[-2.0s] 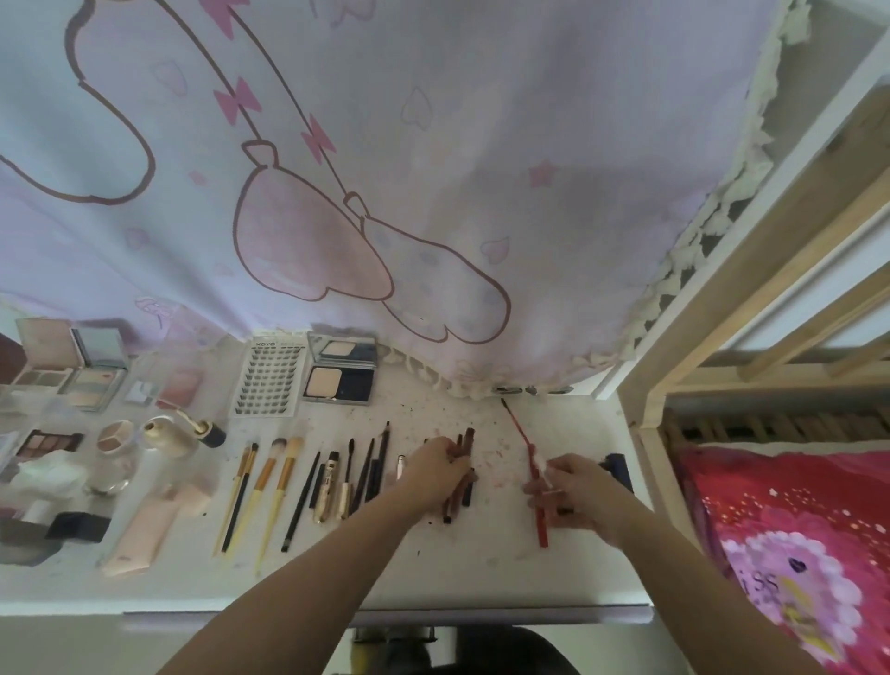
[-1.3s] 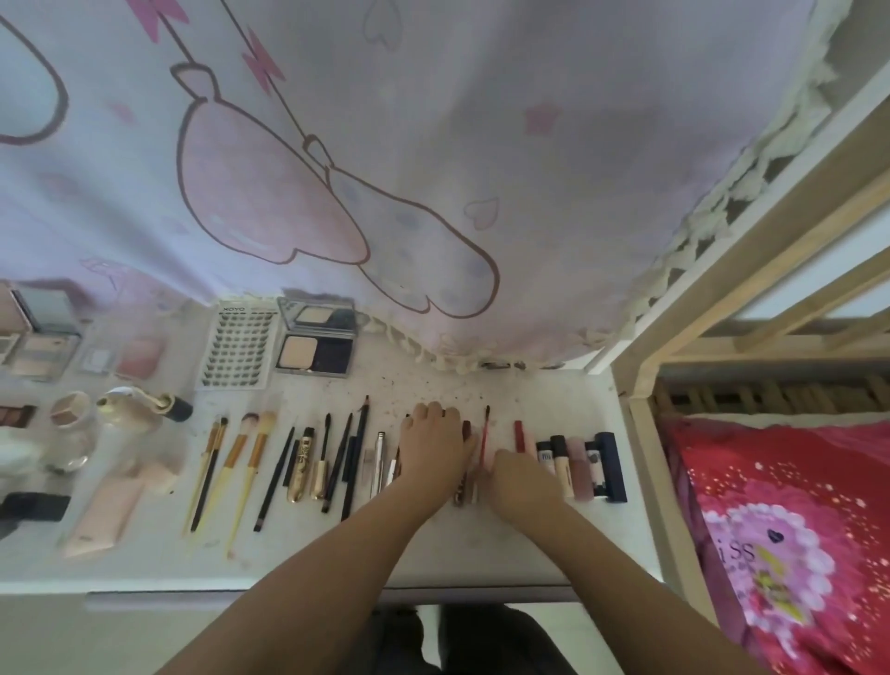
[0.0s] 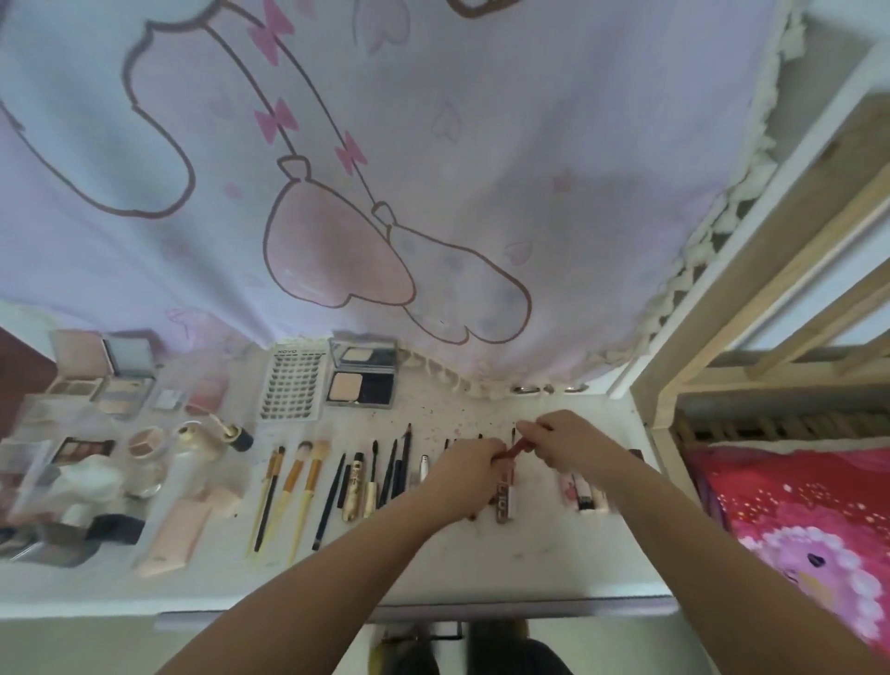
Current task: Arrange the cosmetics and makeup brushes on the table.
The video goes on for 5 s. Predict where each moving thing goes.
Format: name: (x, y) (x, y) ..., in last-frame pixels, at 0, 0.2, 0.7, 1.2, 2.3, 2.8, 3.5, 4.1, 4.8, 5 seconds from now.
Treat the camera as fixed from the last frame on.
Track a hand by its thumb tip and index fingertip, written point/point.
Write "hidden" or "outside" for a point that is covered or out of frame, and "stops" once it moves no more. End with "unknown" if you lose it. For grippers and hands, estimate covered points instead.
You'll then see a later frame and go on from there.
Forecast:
red lip liner pencil: (510, 452) (425, 504) (532, 477) hidden hidden hidden (520, 496) stops
red pencil cap: hidden (593, 425) hidden hidden hidden hidden (529, 490) stops
small pale pink lipstick: (566, 487) (566, 487) (566, 487) (566, 487) (566, 481) (555, 445) (535, 447) (547, 429) (524, 435) (548, 419)
left hand: (508, 450)/(503, 466) (466, 485)/(465, 502) (531, 460)/(516, 450) (523, 461)/(511, 450) (540, 471)/(525, 463) (557, 446)/(536, 455) (541, 445)/(518, 459) (556, 428)/(525, 443) (534, 425)/(539, 427) (553, 415)/(552, 420)
right hand: (514, 422)/(525, 450) (588, 407)/(584, 426) (549, 471)/(549, 469) (532, 469)/(536, 475) (549, 421)/(565, 422) (543, 412)/(559, 435) (545, 433)/(545, 439) (547, 413)/(556, 437) (573, 418)/(570, 427) (561, 414)/(556, 415)

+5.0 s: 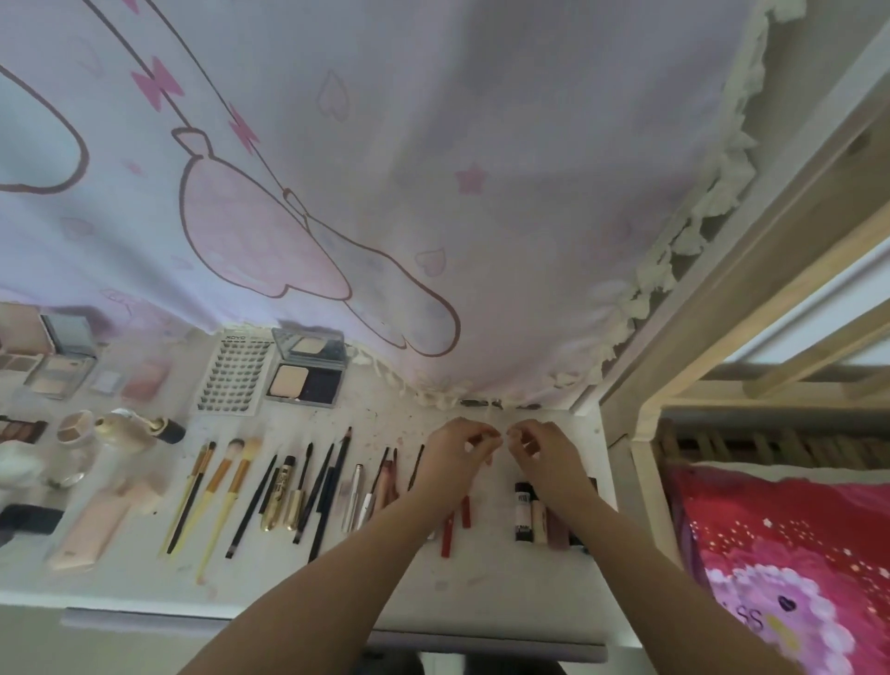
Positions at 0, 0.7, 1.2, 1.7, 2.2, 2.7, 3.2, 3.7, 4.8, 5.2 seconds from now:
pale pink lip gloss bottle with black trim: (523, 514) (523, 514) (518, 500) (491, 486) (478, 470) (482, 455) (480, 453) (468, 462) (475, 473) (478, 475)
black lip gloss applicator cap: hidden hidden hidden hidden hidden hidden hidden (526, 463) (500, 474) (498, 476)
left hand: (498, 435)/(499, 439) (502, 451)/(493, 420) (527, 503)/(504, 492) (490, 487)/(485, 468) (482, 466)/(482, 464) (487, 453)/(489, 441) (484, 453)/(486, 439) (468, 460)/(471, 447) (482, 472)/(474, 459) (522, 510)/(513, 499)
right hand: (511, 433)/(508, 431) (516, 454)/(516, 424) (523, 467)/(517, 467) (498, 453)/(506, 492) (486, 449)/(488, 471) (493, 445)/(491, 446) (493, 423)/(492, 456) (529, 454)/(522, 471) (494, 475)/(501, 452) (537, 463)/(538, 458)

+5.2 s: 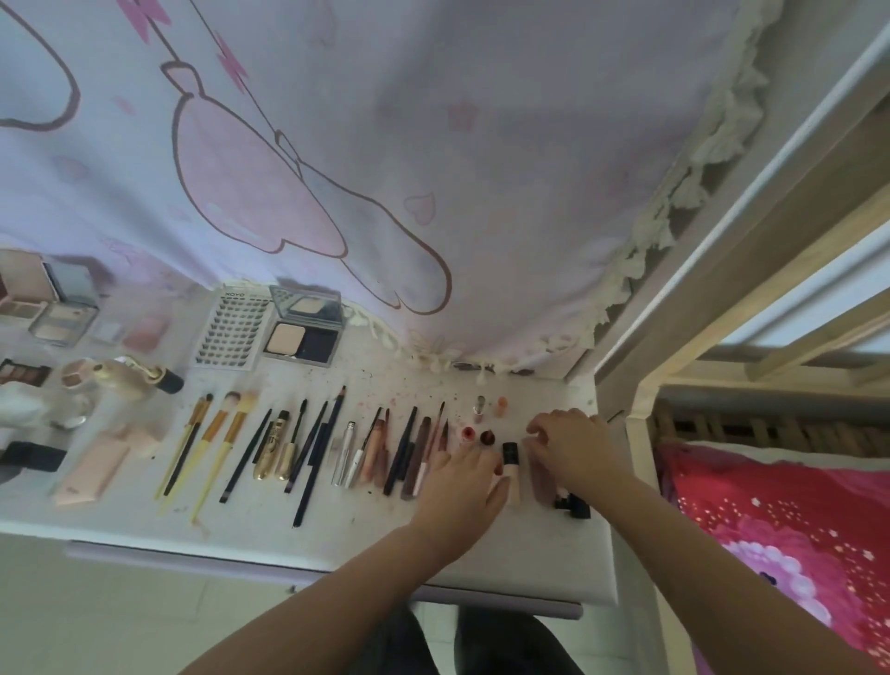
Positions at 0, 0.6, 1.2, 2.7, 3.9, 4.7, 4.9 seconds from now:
cream lip gloss bottle: (512, 480) (510, 483) (467, 516) (454, 493) hidden hidden hidden
black lip gloss applicator cap: hidden hidden hidden (533, 477) (494, 486) stops
frosted mauve lip tint bottle: (542, 483) (542, 483) (542, 483) (542, 483) (544, 485) (571, 450) (563, 466)
left hand: (507, 472)/(500, 462) (506, 479)/(485, 478) (472, 496)/(462, 518) (471, 492)/(469, 496) (505, 476)/(487, 447) (567, 448)/(544, 435) (564, 462)/(543, 471)
right hand: (527, 429)/(528, 424) (499, 441)/(516, 446) (480, 464)/(484, 493) (530, 487)/(520, 472) (513, 427)/(536, 418) (567, 405)/(577, 436) (567, 426)/(571, 456)

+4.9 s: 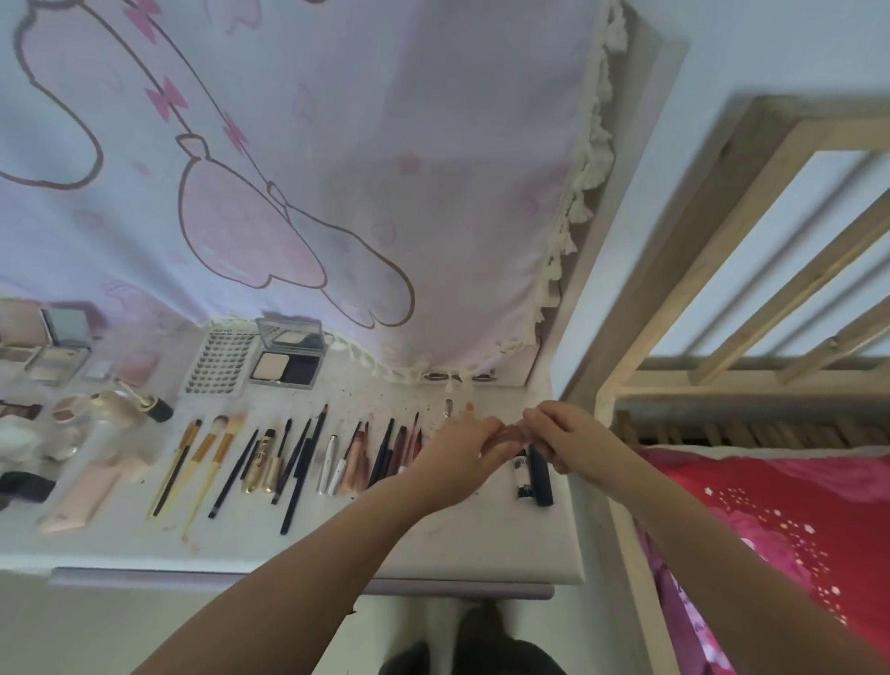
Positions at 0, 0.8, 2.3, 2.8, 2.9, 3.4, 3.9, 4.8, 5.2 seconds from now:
frosted mauve lip tint bottle: (512, 434) (514, 460) (500, 412) stops
mauve lip tint applicator cap: hidden (532, 459) (528, 410) stops
pale pink lip gloss bottle with black trim: (521, 476) (521, 476) (521, 476) (521, 476) (501, 465) (507, 474) (473, 509) (416, 572) (412, 558)
left hand: (517, 439)/(502, 451) (510, 457)/(512, 464) (504, 410)/(498, 402) (495, 436)/(496, 428) (490, 444)/(492, 440) (520, 472)/(504, 481) (480, 505)/(472, 528) (438, 551)/(434, 592) (434, 537)/(432, 568)
right hand: (518, 409)/(524, 436) (514, 432)/(522, 471) (519, 417)/(520, 414) (506, 442)/(515, 445) (498, 455)/(503, 453) (506, 445)/(522, 468) (479, 502)/(477, 492) (434, 562)/(432, 542) (431, 536)/(432, 546)

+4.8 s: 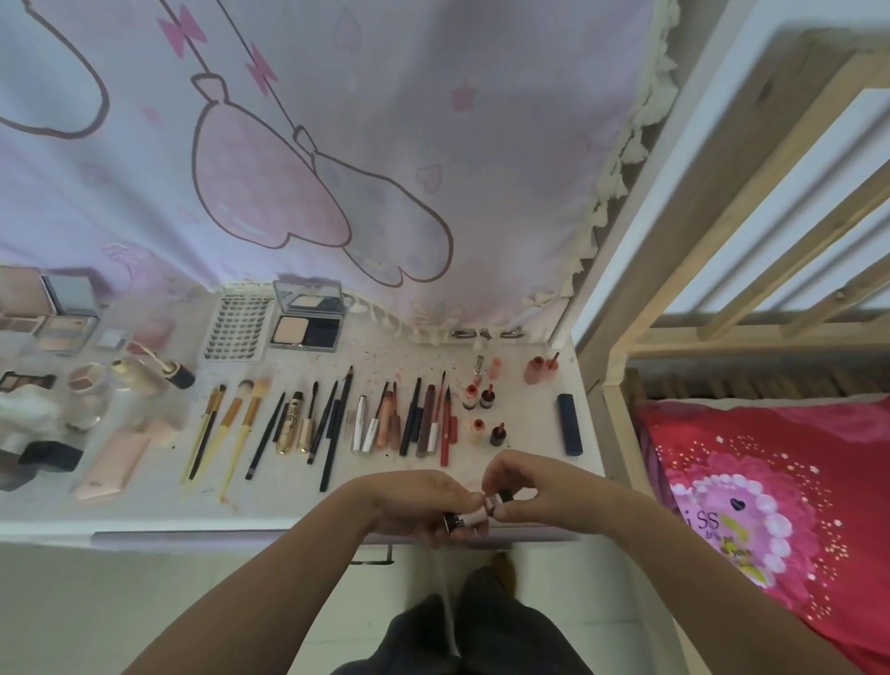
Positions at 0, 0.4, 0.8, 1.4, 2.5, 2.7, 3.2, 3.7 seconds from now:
pale pink lip gloss bottle with black trim: (470, 516) (464, 505) (448, 483) (470, 455) (475, 448) stops
black lip gloss applicator cap: (501, 498) (490, 493) (541, 459) (502, 456) (495, 451) stops
navy rectangular lipstick case: (569, 425) (569, 425) (569, 425) (569, 425) (568, 427) (562, 427) (630, 370) (572, 395)
dark lipstick base with white tip: hidden hidden hidden hidden hidden hidden (557, 446) (553, 418)
left hand: (489, 497)/(487, 535) (482, 485)/(483, 513) (458, 481)/(463, 481) (478, 452)/(471, 438) (492, 445)/(481, 433) (555, 425)/(543, 417) (572, 442)/(565, 457) (563, 415)/(547, 407)
right hand: (485, 507)/(482, 489) (479, 484)/(480, 494) (540, 465)/(529, 454) (500, 459)/(501, 447) (557, 394)/(570, 389) (552, 402)/(561, 399) (615, 359)/(618, 371) (566, 400)/(558, 383)

